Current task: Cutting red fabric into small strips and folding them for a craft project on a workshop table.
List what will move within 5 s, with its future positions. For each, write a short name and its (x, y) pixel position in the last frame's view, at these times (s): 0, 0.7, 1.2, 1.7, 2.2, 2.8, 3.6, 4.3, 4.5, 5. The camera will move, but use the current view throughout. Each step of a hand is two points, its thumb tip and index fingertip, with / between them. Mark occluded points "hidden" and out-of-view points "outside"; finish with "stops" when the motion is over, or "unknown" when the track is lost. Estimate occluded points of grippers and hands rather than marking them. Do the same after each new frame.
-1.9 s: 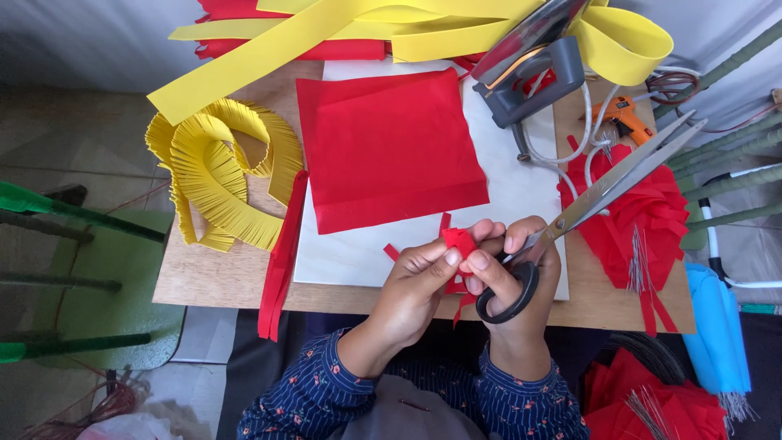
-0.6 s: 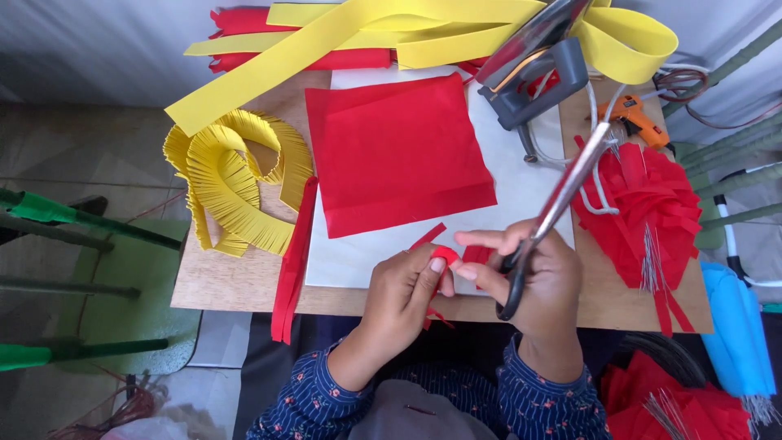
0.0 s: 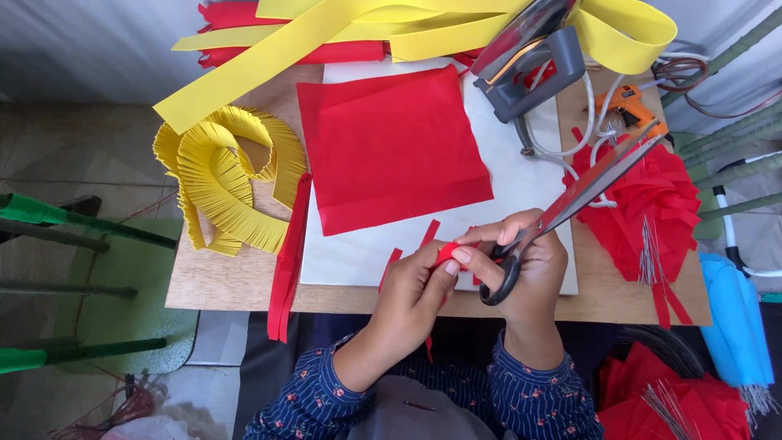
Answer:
black-handled scissors: (538, 229) (527, 222) (515, 226) (527, 226) (525, 225) (518, 260) (522, 239) (492, 258) (453, 273) (460, 267)
bunch of long red fabric strips: (445, 257) (451, 289) (443, 298) (438, 272) (432, 258) (431, 250) (442, 255) (425, 239) (433, 243) (449, 249)
left hand: (455, 258)/(467, 272) (447, 273)/(479, 293) (440, 306)/(449, 327) (439, 280)/(457, 268) (442, 265)/(457, 265) (432, 252)/(447, 271) (441, 259)/(455, 265) (421, 238)/(438, 262) (432, 240)/(447, 267) (450, 252)/(458, 278)
right hand: (456, 246)/(502, 240) (461, 267)/(494, 240) (450, 280)/(479, 255) (446, 257)/(487, 245) (447, 246)/(490, 240) (439, 267)/(477, 259) (449, 251)/(485, 247) (456, 323)/(470, 277) (423, 333)/(446, 292) (435, 324)/(442, 280)

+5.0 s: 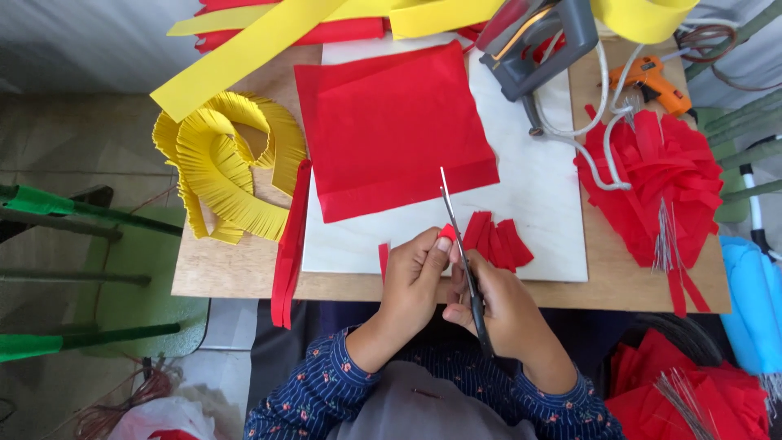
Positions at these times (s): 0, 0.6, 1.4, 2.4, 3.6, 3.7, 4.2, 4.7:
black-handled scissors: (461, 253) (468, 249) (482, 245) (484, 237) (484, 247) stops
bunch of long red fabric strips: (447, 235) (454, 233) (467, 223) (471, 214) (467, 229) stops
left hand: (447, 238)/(457, 265) (452, 238)/(462, 264) (464, 225)/(469, 255) (468, 217)/(474, 246) (461, 228)/(458, 261) (461, 229)/(462, 260) (463, 226)/(463, 257) (464, 223)/(461, 256)
right hand: (435, 311)/(443, 267) (451, 310)/(445, 275) (472, 307)/(451, 265) (462, 282)/(463, 273) (474, 300)/(483, 297) (473, 300)/(483, 298) (472, 301)/(482, 297) (467, 294)/(476, 294)

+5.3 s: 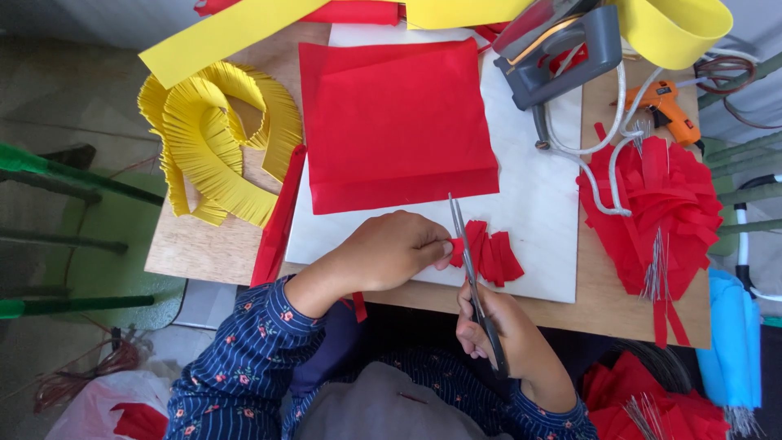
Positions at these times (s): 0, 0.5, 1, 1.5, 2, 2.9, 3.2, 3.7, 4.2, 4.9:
black-handled scissors: (469, 269) (447, 283) (426, 315) (494, 292) (500, 308) (362, 254) (318, 104) (267, 110) (432, 116) (536, 253)
bunch of long red fabric strips: (456, 248) (426, 265) (402, 296) (417, 318) (424, 314) (378, 332) (311, 270) (275, 251) (277, 238) (277, 238)
left hand: (447, 243)/(440, 273) (416, 262)/(407, 289) (396, 291)/(386, 317) (411, 320)/(404, 342) (419, 319)/(429, 331) (403, 369)/(432, 308) (307, 324)/(324, 324) (259, 329)/(271, 340) (202, 401)/(236, 409) (462, 261)/(452, 247)
right hand: (453, 323)/(468, 320) (443, 347)/(463, 340) (433, 376)/(446, 368) (435, 332)/(464, 319) (440, 307)/(474, 326) (390, 300)/(412, 284) (335, 180)/(349, 146) (282, 158)/(289, 127) (434, 165)/(461, 139) (503, 284)/(528, 278)

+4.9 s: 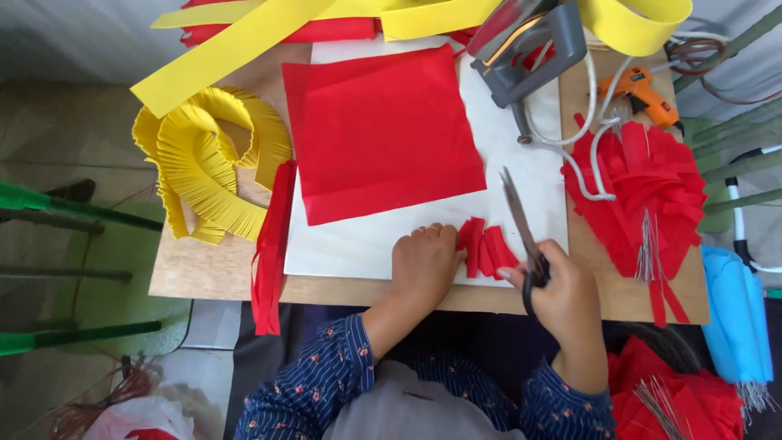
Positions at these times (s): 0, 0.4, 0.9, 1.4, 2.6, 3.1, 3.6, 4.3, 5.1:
black-handled scissors: (529, 242) (565, 265) (557, 236) (568, 260) (481, 301) (427, 218) (501, 244) (518, 265) (450, 323)
narrow red fabric strip: (463, 236) (459, 217) (465, 252) (459, 283) (439, 333) (401, 353) (407, 287) (425, 295) (363, 272)
narrow red fabric strip: (474, 232) (474, 232) (474, 232) (474, 232) (474, 232) (448, 211) (432, 274) (426, 288) (417, 337)
left hand: (458, 256)/(447, 243) (453, 232)/(453, 226) (464, 251)/(461, 244) (414, 263)/(410, 261) (435, 334)/(439, 308) (410, 308)/(410, 309) (438, 297)/(435, 271) (384, 277)/(396, 271) (390, 264)/(376, 244)
right hand: (499, 275)/(523, 267) (516, 284)/(541, 283) (484, 254)/(525, 255) (493, 282)/(535, 276) (440, 326)/(476, 328) (441, 233)/(448, 223) (436, 287)/(475, 267) (462, 290)/(494, 286) (433, 357)/(451, 350)

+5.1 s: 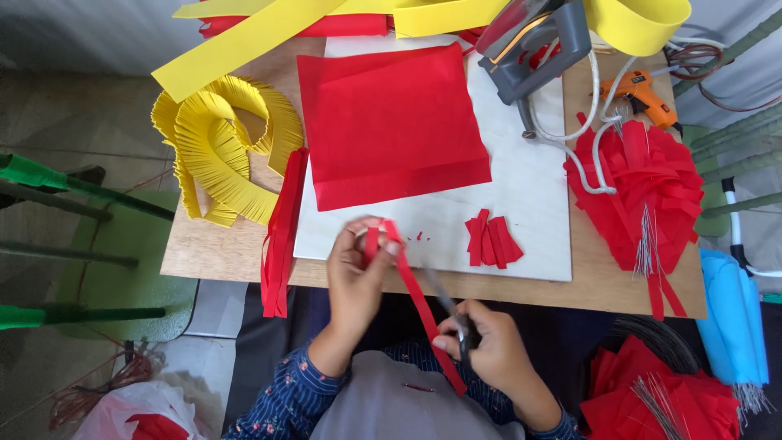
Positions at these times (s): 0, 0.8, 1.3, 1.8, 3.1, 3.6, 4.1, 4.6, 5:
black-handled scissors: (451, 308) (512, 274) (529, 280) (531, 258) (527, 227) (542, 260) (553, 258) (581, 307) (561, 306)
narrow red fabric strip: (371, 244) (411, 258) (451, 267) (452, 267) (429, 266) (403, 246) (406, 253) (387, 281) (385, 290)
narrow red fabric strip: (422, 306) (434, 308) (455, 258) (455, 264) (430, 263) (406, 244) (410, 251) (398, 297) (396, 299)
narrow red fabric strip: (474, 241) (474, 241) (474, 241) (474, 241) (483, 238) (450, 263) (444, 283) (461, 255) (447, 284)
left hand: (396, 244)/(383, 225) (415, 250)/(429, 252) (452, 265)/(452, 250) (456, 275)/(451, 257) (435, 274)/(440, 289) (435, 250)/(433, 251) (442, 250)/(432, 258) (384, 218)/(393, 219) (402, 217)/(406, 217)
right hand: (433, 341)/(451, 334) (448, 305)/(483, 295) (452, 263)/(497, 269) (459, 265)/(496, 266) (482, 247)/(509, 245) (470, 273)/(506, 275) (483, 281)/(514, 281) (509, 331)/(545, 316) (511, 339)/(530, 323)

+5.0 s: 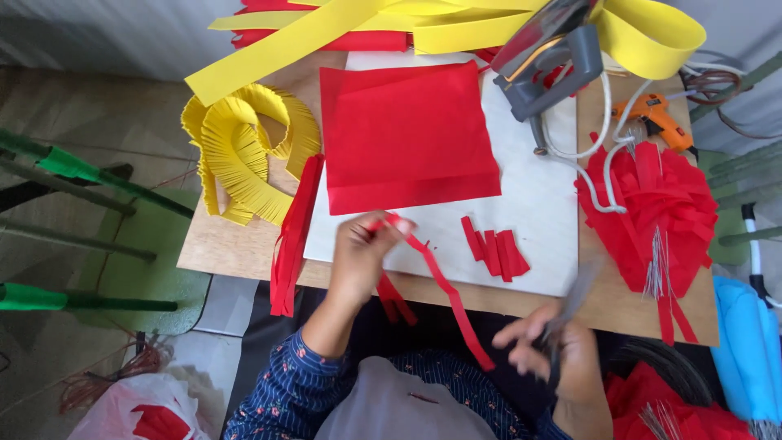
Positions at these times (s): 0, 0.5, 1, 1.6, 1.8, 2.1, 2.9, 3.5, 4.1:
black-handled scissors: (563, 320) (523, 264) (568, 286) (568, 281) (562, 272) (560, 236) (545, 240) (539, 234) (478, 221)
narrow red fabric strip: (389, 293) (461, 281) (459, 233) (469, 266) (469, 261) (469, 252) (465, 246) (464, 253) (396, 332)
narrow red fabric strip: (398, 302) (462, 280) (460, 233) (471, 263) (470, 259) (470, 250) (467, 245) (465, 252) (398, 340)
narrow red fabric strip: (450, 291) (465, 281) (458, 316) (473, 258) (472, 253) (472, 247) (468, 243) (467, 250) (404, 349)
left hand: (409, 223)/(414, 224) (470, 287)/(472, 289) (457, 242)/(481, 244) (471, 261)/(488, 273) (471, 258)/(485, 278) (472, 251)/(483, 272) (462, 253)/(474, 269) (464, 255)/(469, 275) (413, 275)/(416, 293)
right hand: (512, 351)/(532, 336) (468, 274)/(504, 277) (473, 312)/(520, 298) (476, 250)/(531, 262) (478, 247)/(528, 255) (477, 241)/(519, 239) (470, 242)/(508, 245) (471, 244)/(505, 244) (470, 243)/(488, 230)

